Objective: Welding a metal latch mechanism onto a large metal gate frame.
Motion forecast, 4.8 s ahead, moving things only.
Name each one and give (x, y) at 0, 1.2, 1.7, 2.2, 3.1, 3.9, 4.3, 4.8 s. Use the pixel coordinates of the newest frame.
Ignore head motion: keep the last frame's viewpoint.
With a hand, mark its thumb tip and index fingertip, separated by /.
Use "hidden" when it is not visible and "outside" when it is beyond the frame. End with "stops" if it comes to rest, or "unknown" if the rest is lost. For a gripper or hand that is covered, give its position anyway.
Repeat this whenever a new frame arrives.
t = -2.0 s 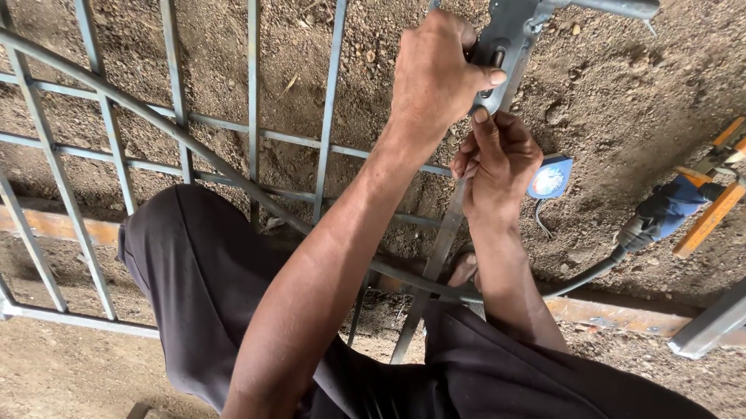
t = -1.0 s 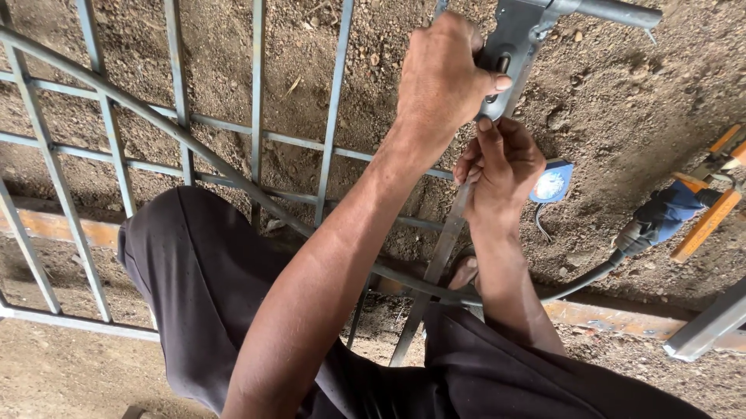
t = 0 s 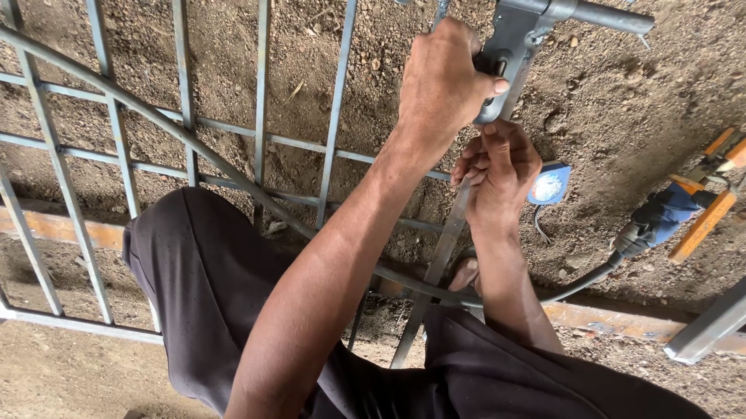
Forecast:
grey sliding bolt latch with slotted hasp: (513, 42) outside hidden hidden outside stops
orange and blue welding electrode holder: (690, 196) (690, 196) (690, 196) outside (725, 236) outside (720, 278) (687, 279)
small metal latch staple bracket: (499, 71) (467, 46) (462, 39) (484, 44) (486, 57) (477, 62) stops
left hand: (493, 78)/(477, 68) (468, 27)/(459, 37) (453, 23)/(442, 20) (479, 34)/(461, 20) (480, 52)/(463, 41) (463, 47)/(455, 42) (471, 47)/(453, 44) (473, 58)/(456, 52)
right hand: (494, 128)/(481, 126) outside unknown

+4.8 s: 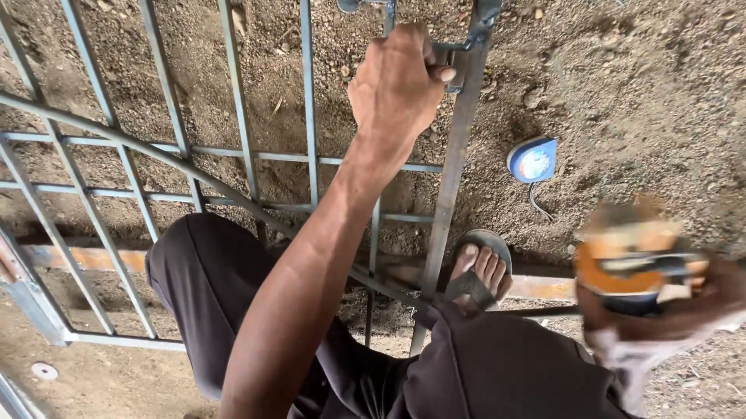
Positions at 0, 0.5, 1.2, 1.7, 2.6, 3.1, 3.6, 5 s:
orange and blue welding electrode holder: (655, 274) (634, 269) (587, 240) (584, 244) (578, 233) (584, 234) (578, 252) (592, 247)
small metal latch staple bracket: (450, 66) (442, 65) (442, 81) (446, 85) (447, 80) (446, 82) hidden hidden
left hand: (440, 65)/(422, 64) (434, 59)/(418, 63) (430, 78)/(417, 80) (425, 79)/(419, 79) (428, 85)/(419, 77) (425, 84)/(419, 79) (426, 82)/(425, 65) (436, 74)/(433, 57)

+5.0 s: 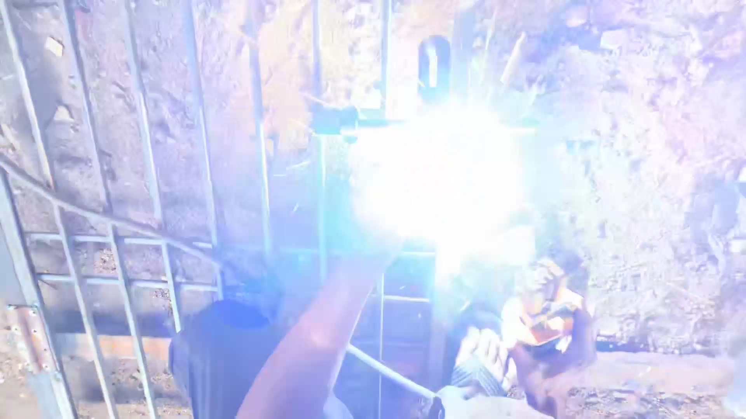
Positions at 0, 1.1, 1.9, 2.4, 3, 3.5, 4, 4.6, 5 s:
grey sliding bolt latch with slotted hasp: (434, 87) (434, 87) (434, 87) (434, 87) (434, 87) (434, 87) (434, 89) (435, 109) (436, 120)
orange and blue welding electrode holder: (543, 314) (539, 299) (482, 344) (469, 321) (478, 308) (477, 307) (605, 284) (567, 239) (567, 239)
left hand: (420, 179)/(417, 166) (410, 183)/(409, 166) (455, 139)/(449, 135) (463, 132)/(456, 111) (467, 133)/(465, 104) (468, 131)/(463, 111) (449, 126)/(447, 122) (437, 127)/(438, 130) (427, 124)/(431, 132)
right hand: (507, 322)/(563, 285) (509, 319)/(559, 279) (520, 369)/(543, 330) (482, 336)/(518, 299) (486, 326)/(527, 289) (485, 326)/(528, 287) (612, 280)/(680, 279) (620, 279)/(628, 268) (594, 273)/(600, 269)

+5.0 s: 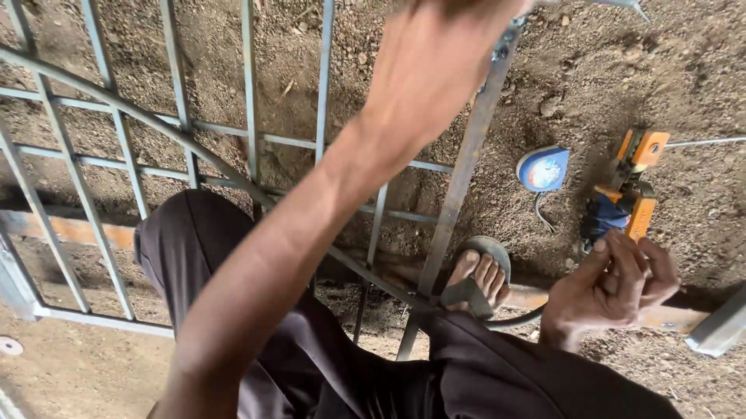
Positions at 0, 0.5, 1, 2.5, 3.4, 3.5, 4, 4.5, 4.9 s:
grey sliding bolt latch with slotted hasp: (495, 7) (485, 29) (487, 29) outside (477, 42) (477, 42) (484, 37) outside outside
left hand: (477, 13)/(474, 27) (422, 128)/(414, 121) (408, 121)/(393, 99) (406, 134)/(389, 107) (404, 131)/(387, 111) stops
right hand: (605, 236)/(613, 233) (563, 219)/(566, 214) (514, 26)/(509, 31) outside (504, 93)/(505, 88) (512, 78)/(510, 75) (491, 35)/(497, 39) outside/(565, 8) outside/(590, 7)

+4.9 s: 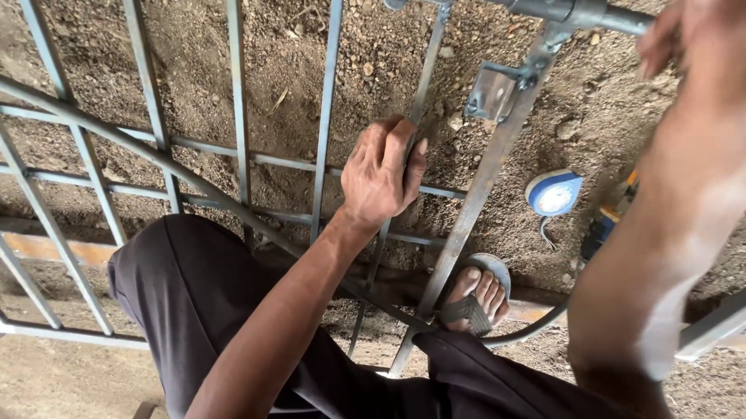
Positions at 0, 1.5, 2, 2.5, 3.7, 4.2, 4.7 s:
grey sliding bolt latch with slotted hasp: (565, 9) hidden (573, 18) (550, 64) stops
orange and blue welding electrode holder: (612, 216) (612, 216) (612, 216) (612, 216) (612, 216) (655, 265) (719, 338)
left hand: (419, 143)/(411, 124) (426, 154)/(413, 131) (431, 154)/(422, 133) (422, 157)/(413, 137) (340, 351)/(324, 338) unknown

